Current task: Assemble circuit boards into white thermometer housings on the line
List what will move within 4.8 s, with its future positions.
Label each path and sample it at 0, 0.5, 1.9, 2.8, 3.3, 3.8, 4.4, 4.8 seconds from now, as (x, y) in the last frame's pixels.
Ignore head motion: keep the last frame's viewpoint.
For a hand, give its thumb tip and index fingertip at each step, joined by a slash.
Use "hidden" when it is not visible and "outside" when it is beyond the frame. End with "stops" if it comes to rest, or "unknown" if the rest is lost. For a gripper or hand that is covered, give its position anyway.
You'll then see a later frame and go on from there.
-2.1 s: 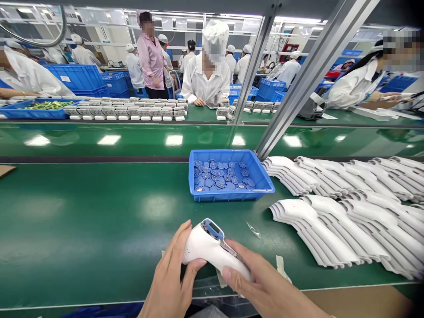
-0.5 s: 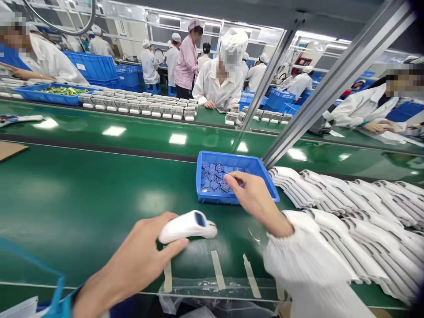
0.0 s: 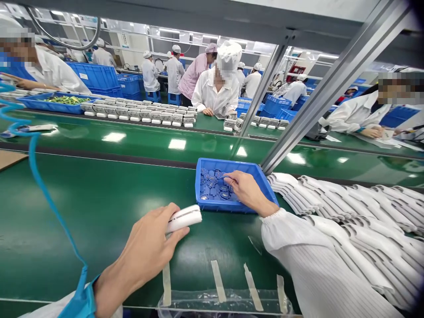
white thermometer: (182, 219) (194, 215) (217, 239) (195, 251) (172, 249) (204, 136) stops
left hand: (185, 225)/(179, 225) (205, 214)/(194, 224) (216, 239)/(211, 234) (185, 207)/(184, 233) (157, 222)/(136, 237) (169, 156)/(164, 160) (171, 175)/(170, 174) (171, 175)/(170, 174)
right hand: (226, 178)/(221, 179) (234, 179)/(228, 177) (231, 239)/(222, 236) (193, 255)/(193, 270) (237, 260)/(233, 246) (265, 243)/(261, 241) (252, 233)/(243, 223) (249, 201)/(244, 193)

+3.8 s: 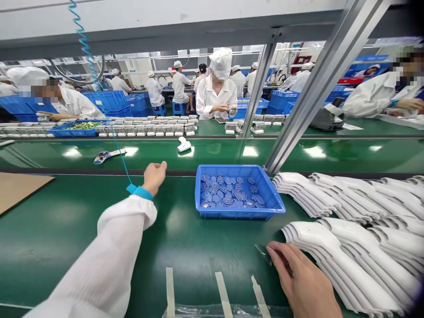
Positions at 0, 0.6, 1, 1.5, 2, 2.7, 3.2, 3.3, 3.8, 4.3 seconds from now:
thermometer body with circuit board: (108, 156) (108, 156) (108, 156) (108, 156) (108, 156) (154, 149) (159, 150) (139, 149) hidden (195, 281)
left hand: (170, 166)/(166, 170) (174, 184)/(173, 183) (174, 184)/(173, 183) (173, 184)/(173, 184) (173, 184)/(173, 184) (154, 159)/(150, 158) (161, 168)/(161, 165) (162, 182)/(165, 176) (180, 247)/(195, 226) (212, 269)/(217, 265)
right hand: (272, 252)/(269, 250) (257, 241)/(247, 230) (250, 205)/(245, 197) (229, 186)/(230, 179) (218, 153)/(212, 154) (226, 145)/(223, 147) (194, 162)/(196, 157) (183, 176)/(186, 168) (192, 232)/(202, 258) (219, 277)/(220, 277)

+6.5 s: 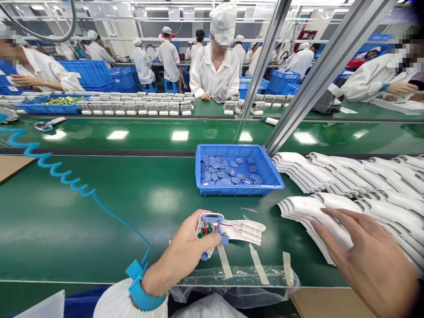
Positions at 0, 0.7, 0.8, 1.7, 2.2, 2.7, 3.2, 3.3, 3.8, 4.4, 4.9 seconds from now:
thermometer body with circuit board: (225, 232) (227, 224) (228, 223) (230, 232) (228, 234) (231, 236) (228, 242) (226, 243) (225, 250) (224, 258) (225, 241)
white housing half shell: (314, 214) (314, 214) (314, 214) (266, 229) (236, 239) (224, 237) (223, 239) (221, 240) hidden hidden hidden
left hand: (222, 232)/(220, 224) (225, 238)/(226, 223) (228, 239)/(228, 222) (222, 229)/(224, 225) (236, 243)/(230, 227) (230, 250)/(233, 229) (235, 252)/(231, 242) (234, 257)/(237, 249) (237, 261)/(241, 257) (232, 259)/(236, 250) (232, 249)/(228, 237)
right hand: (308, 227)/(312, 216) (225, 240)/(215, 233) (227, 241)/(217, 231) unknown

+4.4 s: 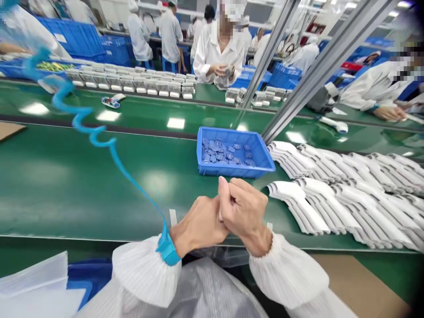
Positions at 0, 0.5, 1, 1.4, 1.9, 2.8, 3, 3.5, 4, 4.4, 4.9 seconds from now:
thermometer body with circuit board: (222, 216) (223, 204) (220, 193) (223, 188) (186, 184) (198, 176) (202, 186) (212, 173) (205, 194) (193, 190) (167, 163)
small blue oval cap: hidden hidden hidden hidden (226, 146) (209, 158) (214, 164) hidden hidden hidden hidden
left hand: (227, 219)/(230, 213) (227, 212)/(225, 204) (220, 203)/(218, 195) (212, 197)/(215, 189) (192, 170)/(189, 182) (205, 167)/(204, 170) (209, 174)/(209, 180) (211, 182)/(213, 178) (195, 172)/(185, 192) (176, 166)/(177, 186) (166, 148)/(151, 163)
right hand: (224, 178)/(232, 204) (224, 174)/(227, 198) (233, 153)/(236, 152) (235, 150)/(232, 150) (229, 150)/(224, 148) (216, 161)/(208, 163) (217, 167)/(213, 166) (217, 176)/(210, 171) (200, 201)/(197, 201) (192, 197)/(191, 208) (209, 165)/(205, 156)

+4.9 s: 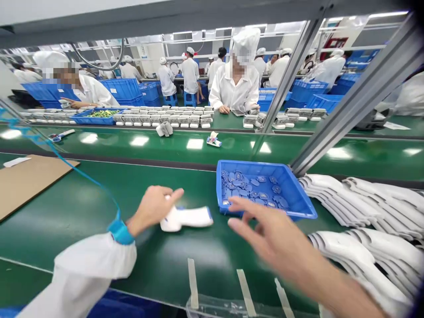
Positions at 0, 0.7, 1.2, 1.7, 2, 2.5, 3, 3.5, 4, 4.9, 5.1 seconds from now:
thermometer body with circuit board: (185, 218) (193, 137) stops
thermometer body with circuit board: (214, 140) (221, 138) (212, 179) (240, 248) (238, 259) (249, 277) (241, 274) (251, 275) (233, 278) (215, 310) outside
white housing half shell: (348, 250) (348, 250) (348, 250) (348, 250) (348, 250) (295, 254) (238, 258) (242, 269) (225, 266) hidden hidden
left hand: (185, 191)/(171, 207) (188, 159)/(185, 162) (226, 186)/(216, 184) (236, 247)/(225, 239) (235, 249)/(227, 243) (240, 257)/(238, 254) (242, 258)/(236, 243) (232, 275)/(232, 238) (235, 276)/(222, 268) (233, 287)/(234, 276) (233, 295)/(233, 288)
right hand: (230, 219)/(225, 203) (221, 145)/(226, 143) (224, 199)/(220, 200) (272, 240)/(273, 252) (295, 268)/(295, 257) unknown

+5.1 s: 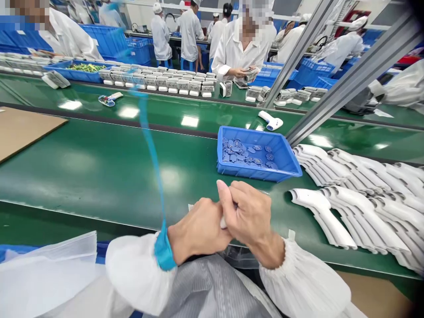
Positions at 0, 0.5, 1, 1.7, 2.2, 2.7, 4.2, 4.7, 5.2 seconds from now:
thermometer body with circuit board: (224, 222) (228, 209) (194, 184) (196, 175) (224, 184) (233, 196) (192, 100) (220, 96) (220, 96)
thermometer body with circuit board: (110, 100) (110, 100) (110, 100) (110, 100) (110, 100) (110, 100) hidden hidden (221, 120)
small blue oval cap: hidden hidden hidden (247, 141) (243, 165) hidden hidden hidden hidden
left hand: (228, 222)/(228, 219) (238, 222)/(232, 213) (191, 193)/(188, 180) (200, 153)/(198, 167) (242, 175)/(237, 170) (232, 186)/(225, 190) (170, 97)/(168, 116) unknown
right hand: (221, 182)/(232, 208) (232, 180)/(235, 202) (249, 145)/(244, 146) (247, 141)/(242, 141) (245, 169)/(240, 162) (251, 194)/(244, 190) unknown

